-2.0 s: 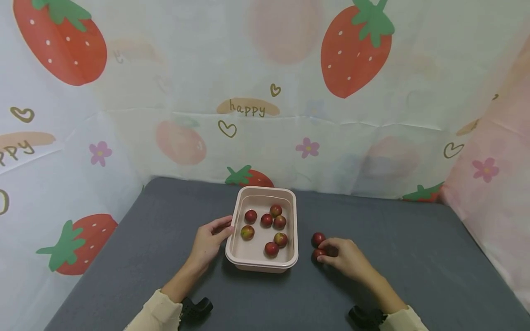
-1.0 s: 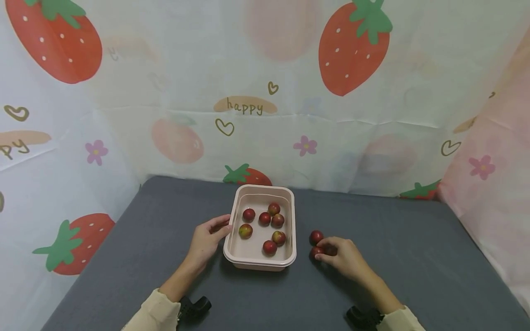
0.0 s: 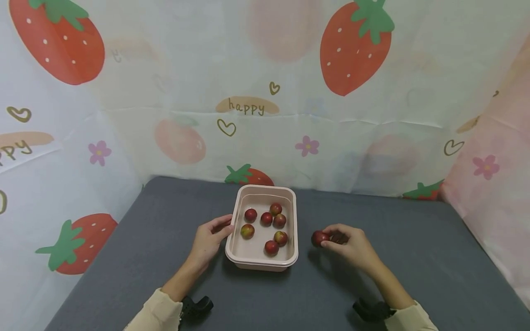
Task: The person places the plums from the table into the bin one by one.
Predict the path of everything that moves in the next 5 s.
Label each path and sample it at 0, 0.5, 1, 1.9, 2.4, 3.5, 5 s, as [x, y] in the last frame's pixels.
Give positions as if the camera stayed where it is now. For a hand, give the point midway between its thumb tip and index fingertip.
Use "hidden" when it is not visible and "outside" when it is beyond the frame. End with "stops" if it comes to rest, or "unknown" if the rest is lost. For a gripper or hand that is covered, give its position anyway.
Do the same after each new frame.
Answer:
red plum: [321, 238] [319, 230] [313, 222] [290, 216] [279, 222] [255, 235] [240, 254]
right hand: [315, 234] [313, 224] [306, 217] [285, 213] [274, 217] [251, 231] [253, 221]

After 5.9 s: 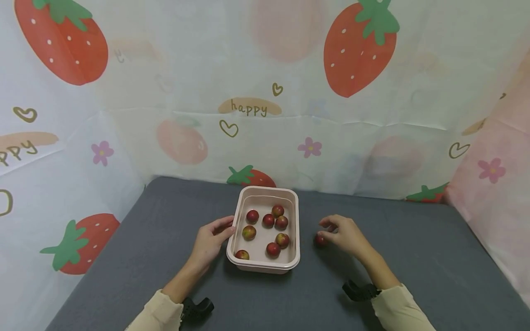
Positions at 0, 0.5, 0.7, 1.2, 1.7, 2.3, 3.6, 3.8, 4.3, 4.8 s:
red plum: [320, 240] [320, 239] [320, 238] [320, 239] [320, 239] [320, 239] [321, 228] [322, 226] [322, 222] [321, 218]

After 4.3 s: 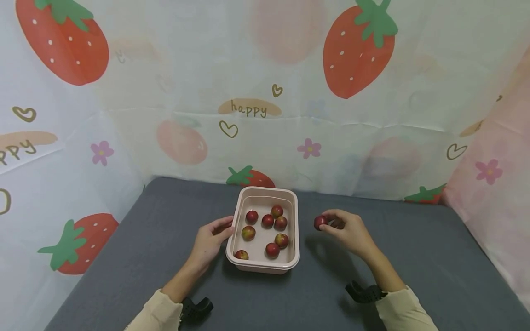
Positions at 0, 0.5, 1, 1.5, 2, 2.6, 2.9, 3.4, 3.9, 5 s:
red plum: [320, 222] [319, 219] [312, 214] [298, 212] [287, 216] [275, 221] [269, 225] [263, 228] [263, 231] [268, 238]
right hand: [314, 219] [312, 215] [305, 210] [293, 208] [282, 211] [270, 216] [265, 220] [259, 225] [259, 226] [276, 217]

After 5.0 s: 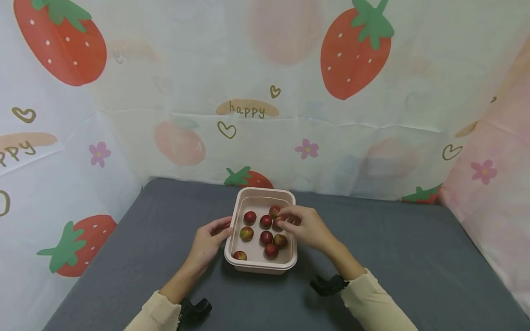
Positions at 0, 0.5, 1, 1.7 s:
right hand: [274, 217] [289, 215] [300, 217] [305, 220]

